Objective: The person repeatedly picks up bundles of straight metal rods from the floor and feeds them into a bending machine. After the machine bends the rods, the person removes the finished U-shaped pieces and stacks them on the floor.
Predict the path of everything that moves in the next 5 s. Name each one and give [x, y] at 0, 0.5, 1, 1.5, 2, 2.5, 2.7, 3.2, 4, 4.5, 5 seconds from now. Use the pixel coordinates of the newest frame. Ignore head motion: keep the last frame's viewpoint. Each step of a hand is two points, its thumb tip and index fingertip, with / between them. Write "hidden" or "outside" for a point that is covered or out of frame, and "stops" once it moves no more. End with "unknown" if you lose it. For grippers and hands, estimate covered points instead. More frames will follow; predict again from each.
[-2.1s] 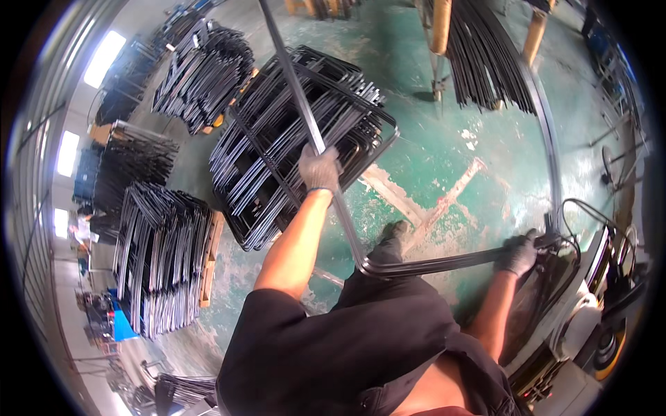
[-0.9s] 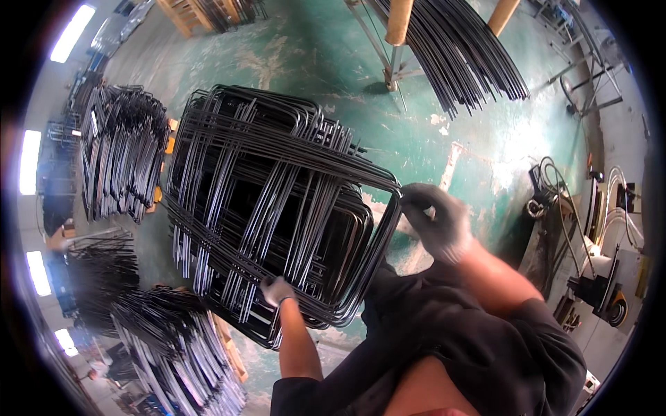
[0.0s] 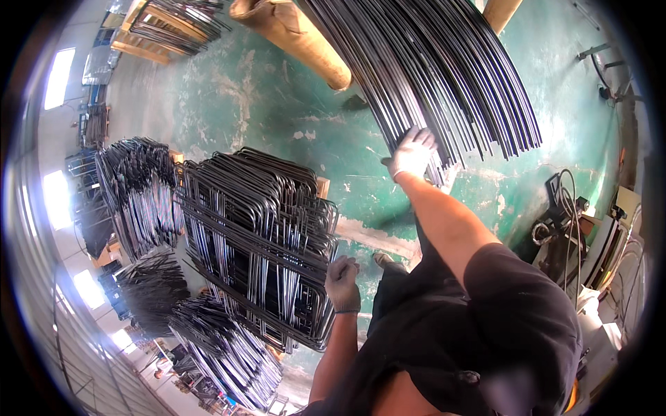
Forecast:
bundle of black metal rods: hidden [389, 93] [394, 94] [421, 147] [463, 226] [526, 355] [539, 376] [558, 383] stops
left hand: [351, 267]/[346, 258] [362, 249]/[361, 243] [368, 220]/[367, 209] [413, 106]/[426, 118] [488, 197]/[489, 199] [575, 346]/[579, 336] [582, 370]/[585, 365] [611, 329]/[611, 327] [625, 293]/[622, 297] [613, 314]/[609, 317] [618, 309]/[614, 312]
right hand: [392, 156]/[422, 129] [413, 151]/[419, 150] [418, 152]/[431, 165] [464, 363]/[471, 368] [469, 372]/[469, 375] [480, 382]/[485, 378] [492, 395]/[494, 394] [521, 413]/[521, 412] outside/[514, 413] [521, 415]/[519, 409] [528, 412]/[527, 408]

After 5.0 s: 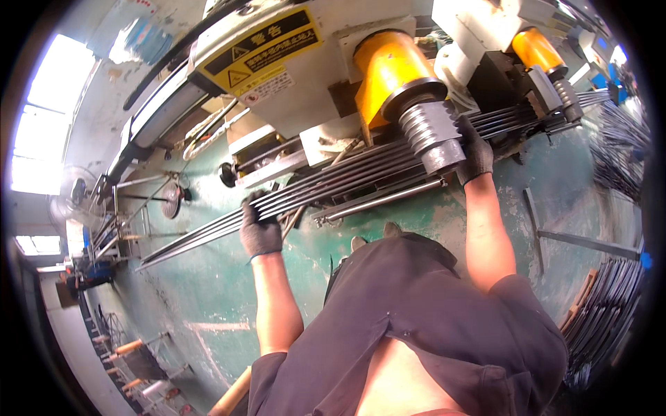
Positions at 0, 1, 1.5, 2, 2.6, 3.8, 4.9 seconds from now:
bundle of black metal rods: [385, 161] [340, 176] [330, 187] [441, 172] [441, 172] [443, 124] [448, 121]
left hand: [243, 203]/[251, 195] [165, 254]/[168, 245] [144, 262]/[149, 254] [169, 268]/[176, 256] [348, 231]/[346, 221] [283, 224]/[287, 217] unknown
right hand: [478, 116]/[473, 116] [519, 162]/[511, 164] [471, 253]/[463, 259] [446, 221]/[445, 227] [482, 178]/[482, 184] [518, 91]/[514, 91] [512, 90]/[508, 92]

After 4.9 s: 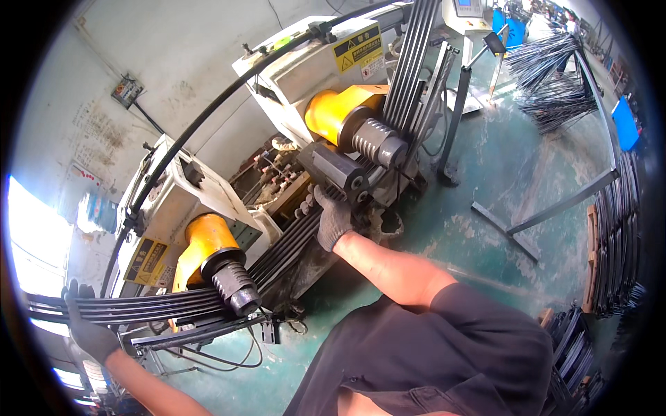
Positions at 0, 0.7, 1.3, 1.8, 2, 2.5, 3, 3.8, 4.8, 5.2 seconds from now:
bundle of black metal rods: [291, 241] [293, 240] [290, 243] [292, 243] [286, 245] [296, 248] [297, 258] [301, 261] [347, 376] outside
left hand: [66, 299]/[70, 285] [83, 220]/[75, 200] [84, 223]/[75, 204] [58, 213]/[61, 191] [64, 218]/[69, 200] [90, 257]/[92, 246] [96, 257]/[98, 247] [93, 289]/[100, 279] outside outside
right hand: [317, 185]/[313, 192] [315, 201]/[316, 193] [313, 201]/[315, 191] [315, 191]/[316, 186] [315, 194]/[316, 189] [321, 204]/[323, 196] [322, 206]/[323, 199] [327, 203]/[321, 210] [291, 396]/[306, 395] outside

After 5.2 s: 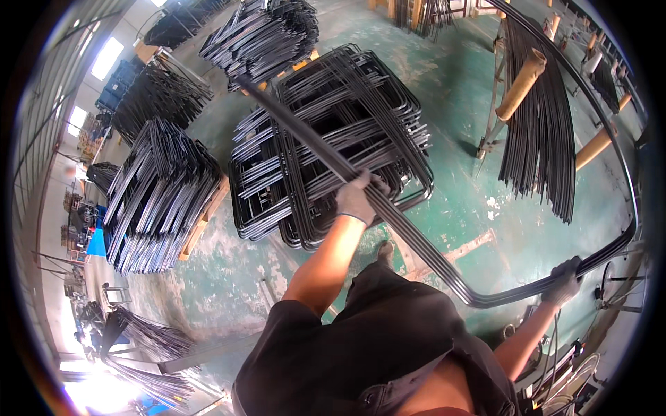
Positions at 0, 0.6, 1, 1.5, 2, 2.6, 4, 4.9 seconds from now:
bundle of black metal rods: [536, 288] [442, 86] [370, 48] [356, 16] outside outside [417, 156] [474, 134]
left hand: [365, 170]/[367, 176] [199, 66]/[208, 82] outside outside outside outside [365, 181]/[364, 178] [497, 145]/[497, 143]
right hand: [580, 257]/[572, 265] [542, 86]/[545, 76] outside [477, 60]/[472, 63] [512, 97]/[482, 124] [450, 76]/[446, 86] [422, 143]/[432, 140] [509, 161]/[513, 171]

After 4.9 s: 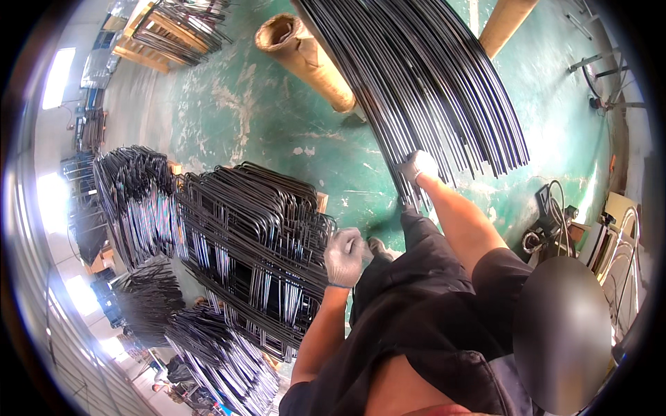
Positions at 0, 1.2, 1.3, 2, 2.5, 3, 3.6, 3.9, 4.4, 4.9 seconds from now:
bundle of black metal rods: [383, 109] [429, 253] [437, 290] [502, 388] [534, 396] [550, 379] [549, 374] [552, 372] stops
left hand: [359, 239]/[357, 236] [437, 220]/[436, 224] [445, 244]/[442, 248] [544, 376]/[548, 370] [605, 320]/[603, 321] [615, 297]/[611, 304] [610, 298]/[607, 302] [614, 293]/[612, 296] [601, 323]/[597, 324] [619, 278]/[613, 284]
right hand: [398, 166]/[413, 165] [443, 372]/[446, 374] [446, 374]/[448, 375] [466, 403]/[465, 400] outside outside/[511, 413] [526, 408]/[524, 402] outside/[508, 413] [525, 407]/[523, 403] [514, 415]/[510, 411]

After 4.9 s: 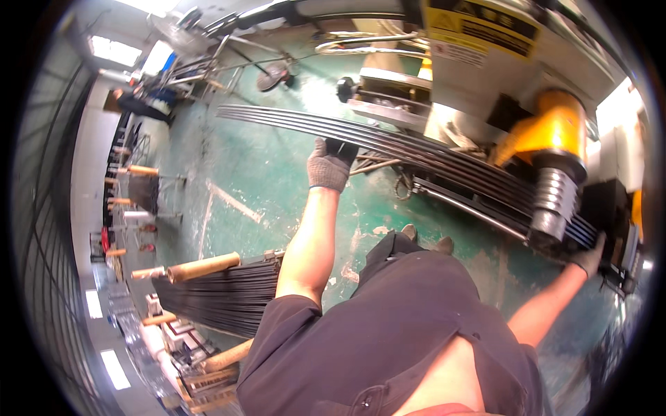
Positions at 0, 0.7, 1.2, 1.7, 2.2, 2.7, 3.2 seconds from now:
bundle of black metal rods: [499, 187] [439, 163] [474, 188] [505, 224] stops
left hand: [315, 136]/[334, 131] [217, 118]/[227, 112] [214, 118]/[225, 112] [333, 160]/[346, 158] [422, 193]/[424, 183] [401, 170]/[406, 162] [337, 129]/[365, 122]
right hand: [602, 216]/[595, 221] [515, 298]/[503, 301] [504, 289]/[498, 291] [513, 297]/[505, 301] [530, 287]/[526, 291] [520, 308]/[516, 308] [562, 280]/[558, 278]

